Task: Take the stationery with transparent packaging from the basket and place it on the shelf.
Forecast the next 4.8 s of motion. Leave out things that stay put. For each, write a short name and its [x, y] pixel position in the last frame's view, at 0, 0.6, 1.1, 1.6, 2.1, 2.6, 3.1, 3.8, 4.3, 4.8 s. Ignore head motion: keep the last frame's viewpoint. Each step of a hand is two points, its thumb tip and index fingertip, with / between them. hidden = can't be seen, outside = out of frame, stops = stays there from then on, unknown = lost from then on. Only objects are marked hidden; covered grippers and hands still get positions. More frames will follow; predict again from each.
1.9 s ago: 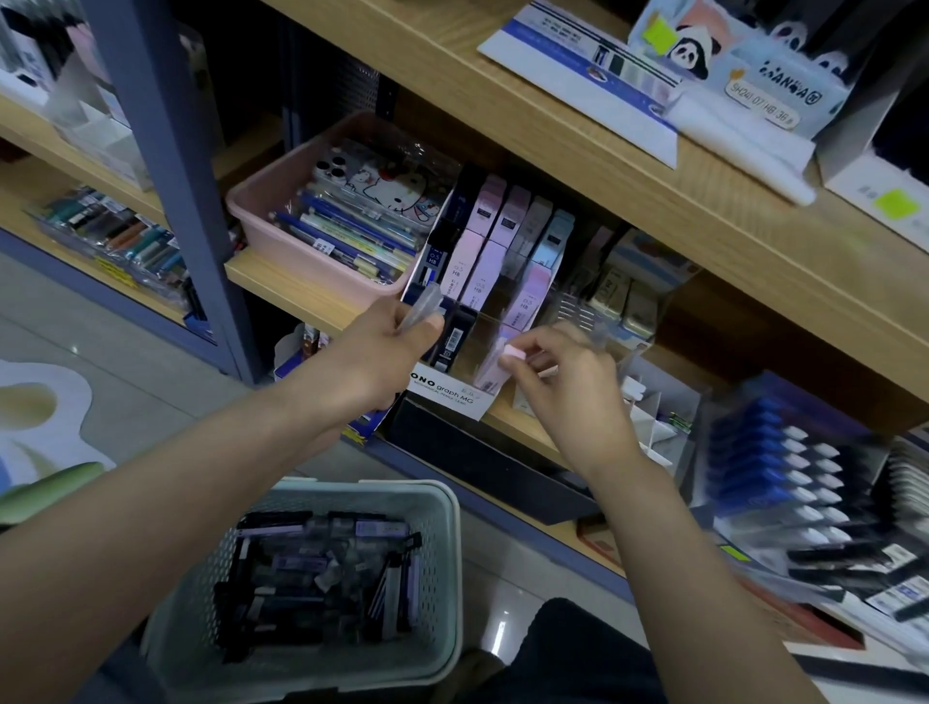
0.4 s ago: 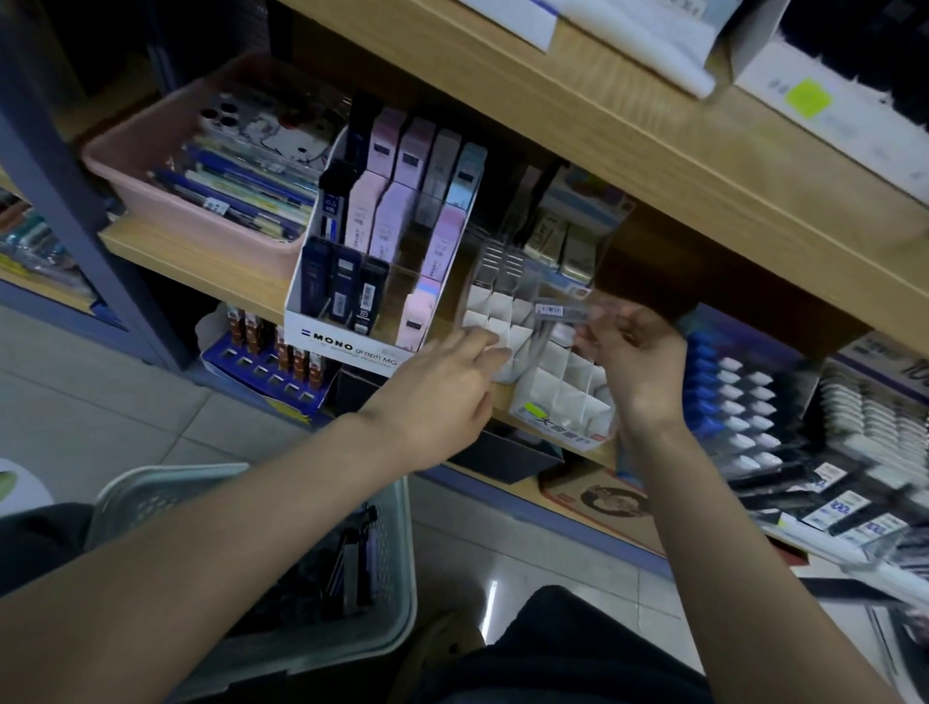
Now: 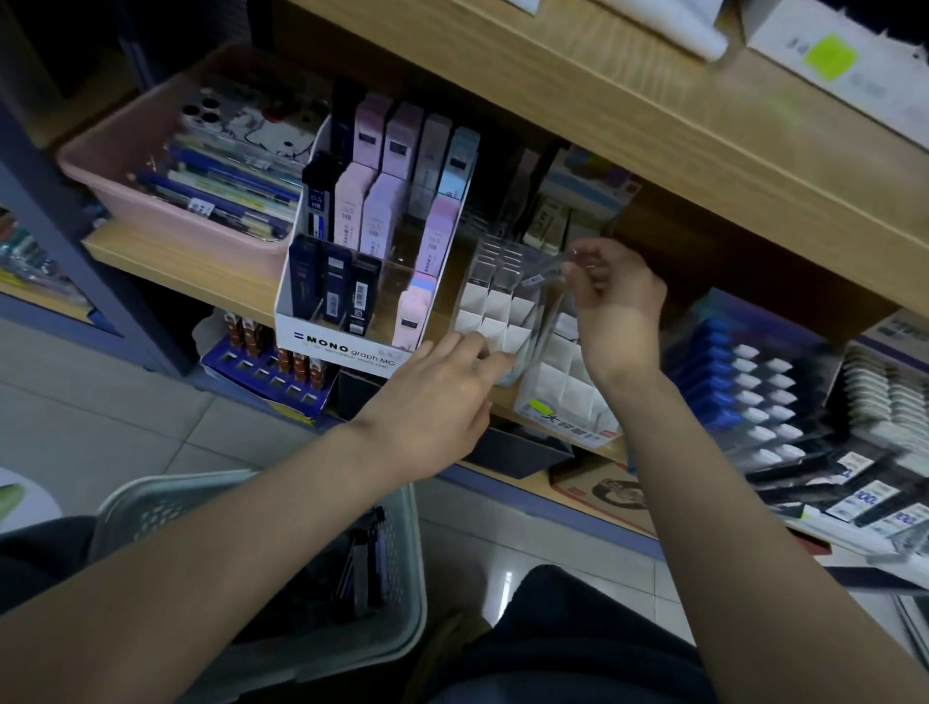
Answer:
navy pencil lead case: hidden hidden hidden hidden hidden hidden [196, 519] [155, 517] [153, 512] [161, 524]
left hand: [493, 387]/[525, 339] [482, 394]/[508, 345] [459, 406]/[495, 357] [246, 520]/[260, 482] [146, 502]/[153, 466] [143, 495]/[156, 462] [160, 495]/[170, 469] [174, 525]/[165, 519] [177, 521]/[171, 512] [179, 533]/[175, 521]
right hand: [572, 261]/[569, 242] [548, 252]/[547, 229] [552, 256]/[543, 244] [350, 465]/[350, 456] [268, 596]/[268, 556] [168, 620]/[179, 582] [167, 537]/[176, 521] [242, 563]/[244, 550] [217, 642]/[248, 592] [226, 628]/[239, 601]

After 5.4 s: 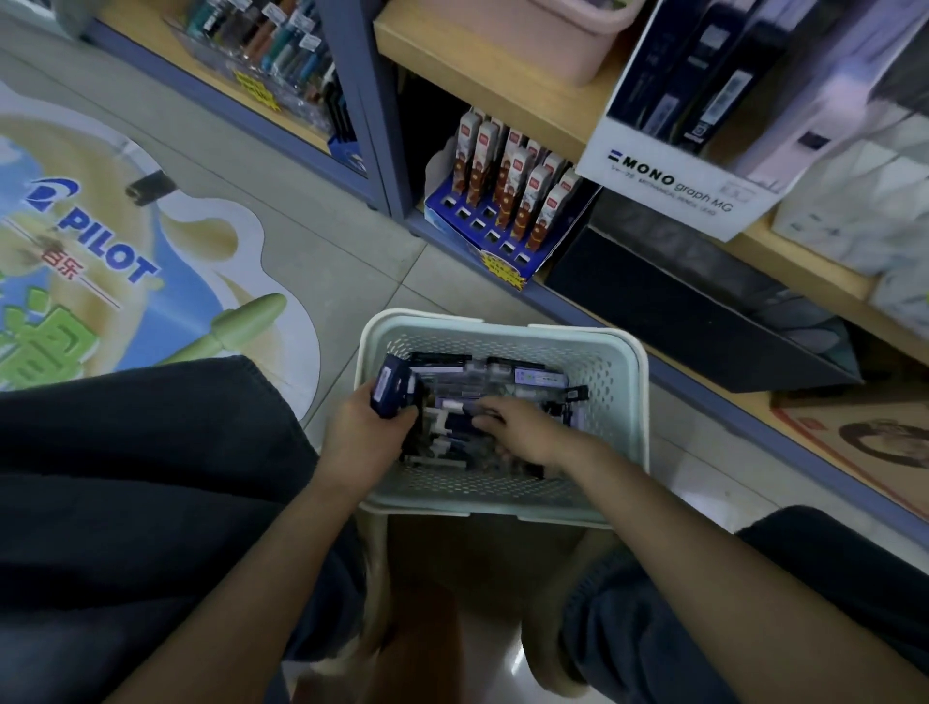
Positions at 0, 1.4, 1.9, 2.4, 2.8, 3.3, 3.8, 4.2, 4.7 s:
navy pencil lead case: [389, 386] [803, 134] [881, 173] [900, 165] [878, 134] [718, 32] outside outside [625, 28]
navy pencil lead case: hidden [828, 275] [918, 288] outside outside outside [773, 42] [712, 59] hidden
navy pencil lead case: hidden [828, 151] [906, 190] [925, 185] [897, 160] [745, 50] [574, 15] [574, 6] [652, 47]
clear lead case with white cap: hidden [875, 135] outside outside outside [773, 70] [608, 40] [609, 30] [671, 106]
left hand: [409, 405]/[403, 408] [906, 210]/[881, 198] outside outside outside [829, 105]/[799, 84] [672, 49]/[625, 31] [668, 47]/[636, 21] [733, 94]/[723, 87]
right hand: [472, 417]/[465, 401] outside outside outside outside outside [824, 6]/outside [717, 40]/[727, 6] outside/[676, 3]

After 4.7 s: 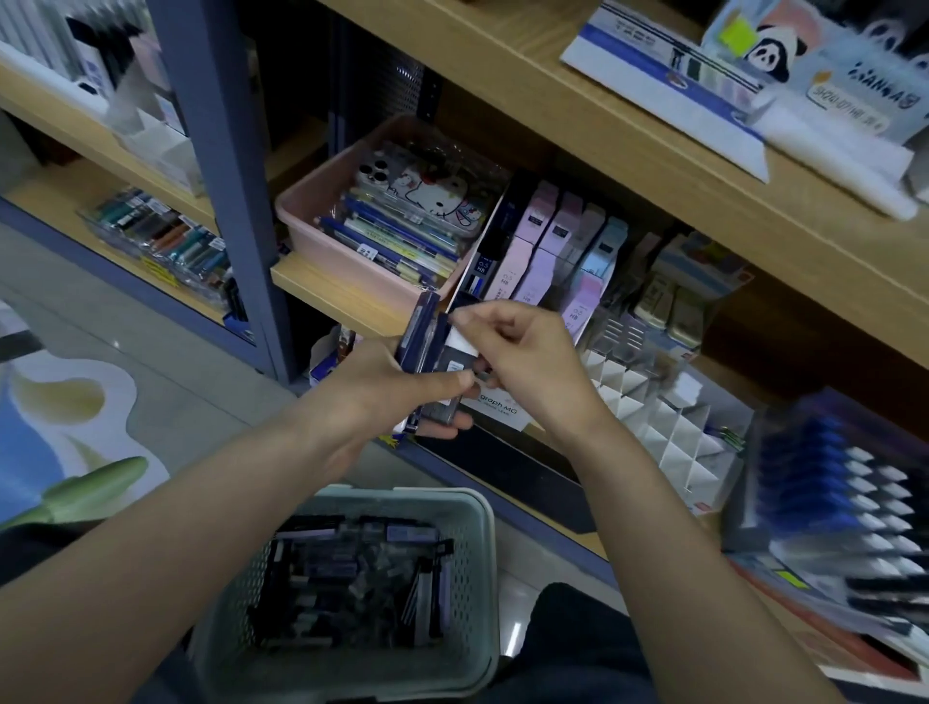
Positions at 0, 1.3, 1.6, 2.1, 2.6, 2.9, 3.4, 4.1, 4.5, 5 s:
navy pencil lead case: [418, 331] [553, 374] [558, 384] [550, 387] [500, 351] [452, 321] [413, 298] [438, 313] [490, 351] [505, 338]
navy pencil lead case: [434, 341] [572, 388] [587, 398] [595, 414] [534, 395] [519, 363] [482, 329] hidden hidden hidden
clear lead case with white cap: [451, 369] [685, 382] stops
left hand: [477, 372]/[478, 362] [594, 388]/[587, 407] [605, 408]/[603, 414] [605, 424]/[605, 429] [539, 381]/[537, 383] [492, 337]/[482, 338] [451, 313]/[444, 318] [472, 333]/[460, 333] [501, 380]/[493, 367] [511, 325]/[509, 331]
right hand: [456, 311]/[445, 321] [707, 388]/[705, 373] [696, 381]/[696, 367] [622, 375]/[603, 394] [512, 415]/[525, 405] [507, 337]/[504, 342] [485, 319]/[479, 302] [486, 296]/[481, 297] [533, 313]/[522, 318] [521, 386]/[524, 376]

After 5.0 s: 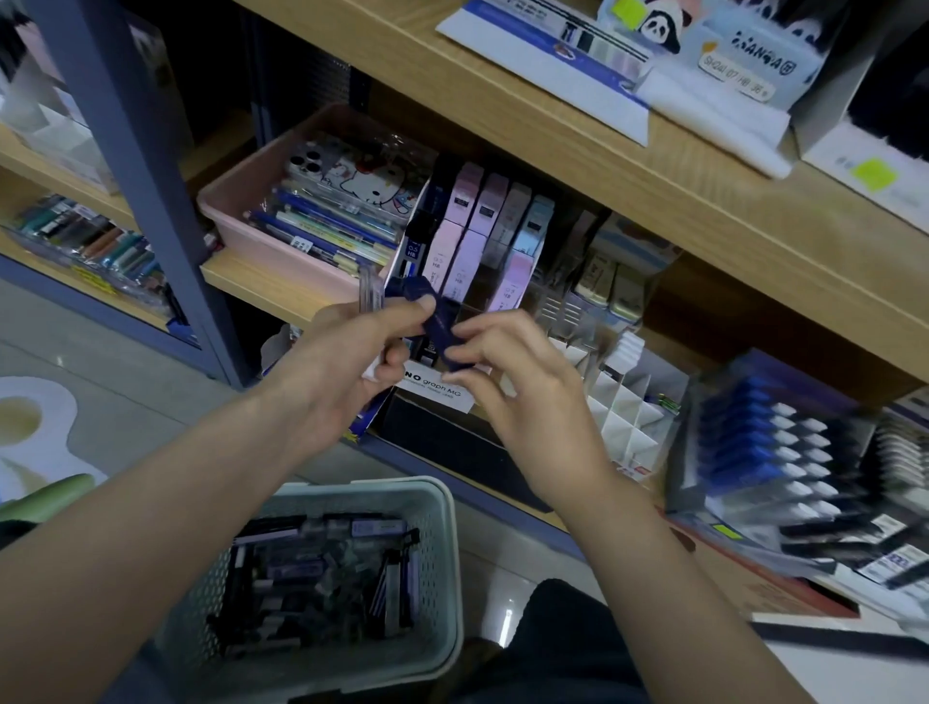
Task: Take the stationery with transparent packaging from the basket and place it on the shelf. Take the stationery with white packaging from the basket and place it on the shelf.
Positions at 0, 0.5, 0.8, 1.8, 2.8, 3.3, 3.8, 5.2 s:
navy pencil lead case: [433, 319] [427, 340] [412, 300] hidden [414, 321] stops
clear lead case with white cap: [370, 295] [380, 330] [336, 294] [397, 312] [662, 373] [630, 376] [615, 385] hidden
left hand: [435, 305]/[434, 311] [419, 342]/[417, 324] [343, 300]/[347, 302] [392, 292]/[384, 313] [577, 457]/[599, 415] [560, 454]/[582, 425] [548, 451]/[581, 413] [205, 510]/[201, 474]
right hand: [447, 364]/[451, 355] [432, 320]/[434, 310] [420, 282]/[423, 269] [397, 318]/[404, 319] [675, 367]/[669, 351] [635, 362]/[640, 349] [628, 367]/[629, 351] [214, 641]/[232, 590]

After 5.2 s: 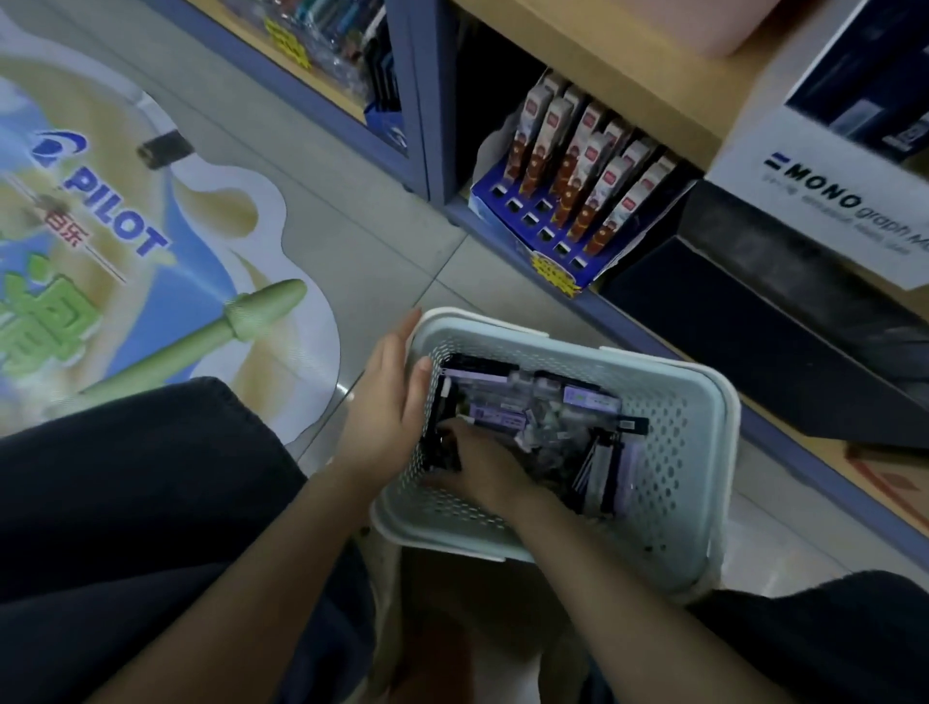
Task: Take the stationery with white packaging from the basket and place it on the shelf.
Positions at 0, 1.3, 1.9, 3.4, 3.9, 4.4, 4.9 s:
clear lead case with green top: hidden hidden hidden [514, 426] outside outside outside
pair of white-capped lead cases: hidden [357, 370] [340, 374] [434, 436] [834, 487] outside outside
left hand: [427, 351]/[420, 306] [386, 340]/[415, 365] [364, 342]/[386, 368] [501, 405]/[526, 435] outside outside outside
right hand: [420, 473]/[431, 427] [477, 393]/[474, 378] [485, 474]/[493, 463] [512, 485]/[499, 419] outside outside outside

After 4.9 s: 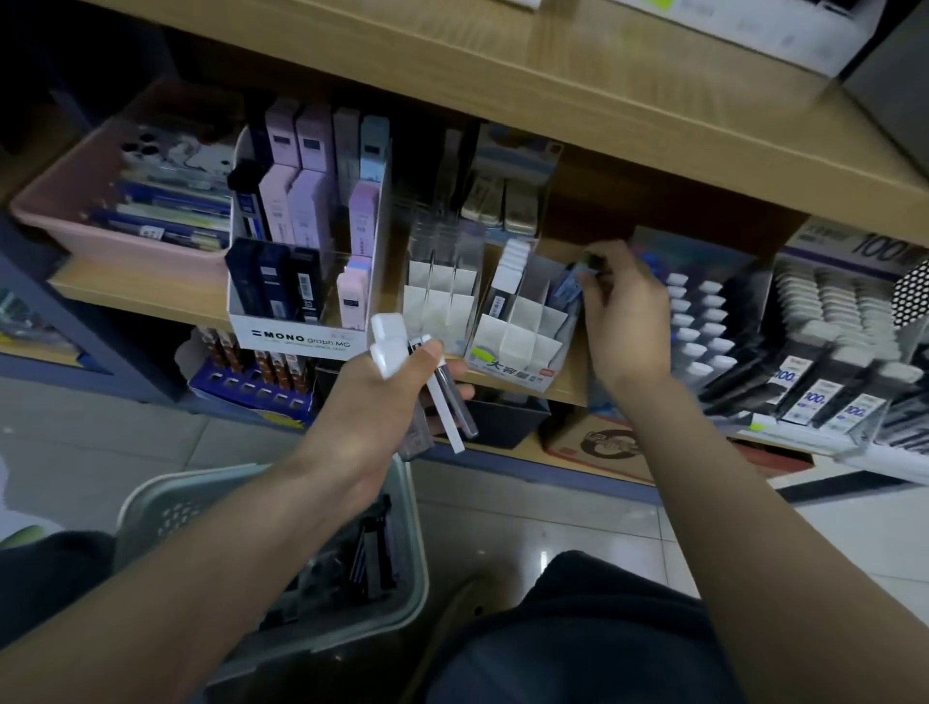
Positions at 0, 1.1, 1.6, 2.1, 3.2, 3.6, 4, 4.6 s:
clear lead case with green top: [575, 280] [560, 298] stops
clear lead case with white cap: [456, 402] [412, 362] [380, 326] [500, 266] [495, 278] [473, 292] [473, 292] hidden
slim white lead case: [441, 405] [393, 365] [328, 374] [344, 364] [368, 366] [328, 345] [344, 295] [341, 190]
pair of white-capped lead cases: [393, 361] [336, 331] [276, 334] [295, 323] [312, 325] [268, 302] [198, 310] [190, 304]
left hand: [434, 340]/[452, 350] [381, 299]/[397, 309] [326, 309]/[352, 299] [339, 299]/[354, 293] [356, 296]/[373, 290] [319, 266]/[338, 255] [237, 274]/[259, 298] [212, 280]/[200, 285]
right hand: [587, 268]/[586, 250] [382, 337]/[390, 319] [377, 323]/[368, 313] [511, 252]/[527, 234] [498, 275]/[506, 249] [332, 320]/[320, 318] [335, 280]/[348, 284] [351, 183]/[353, 169]

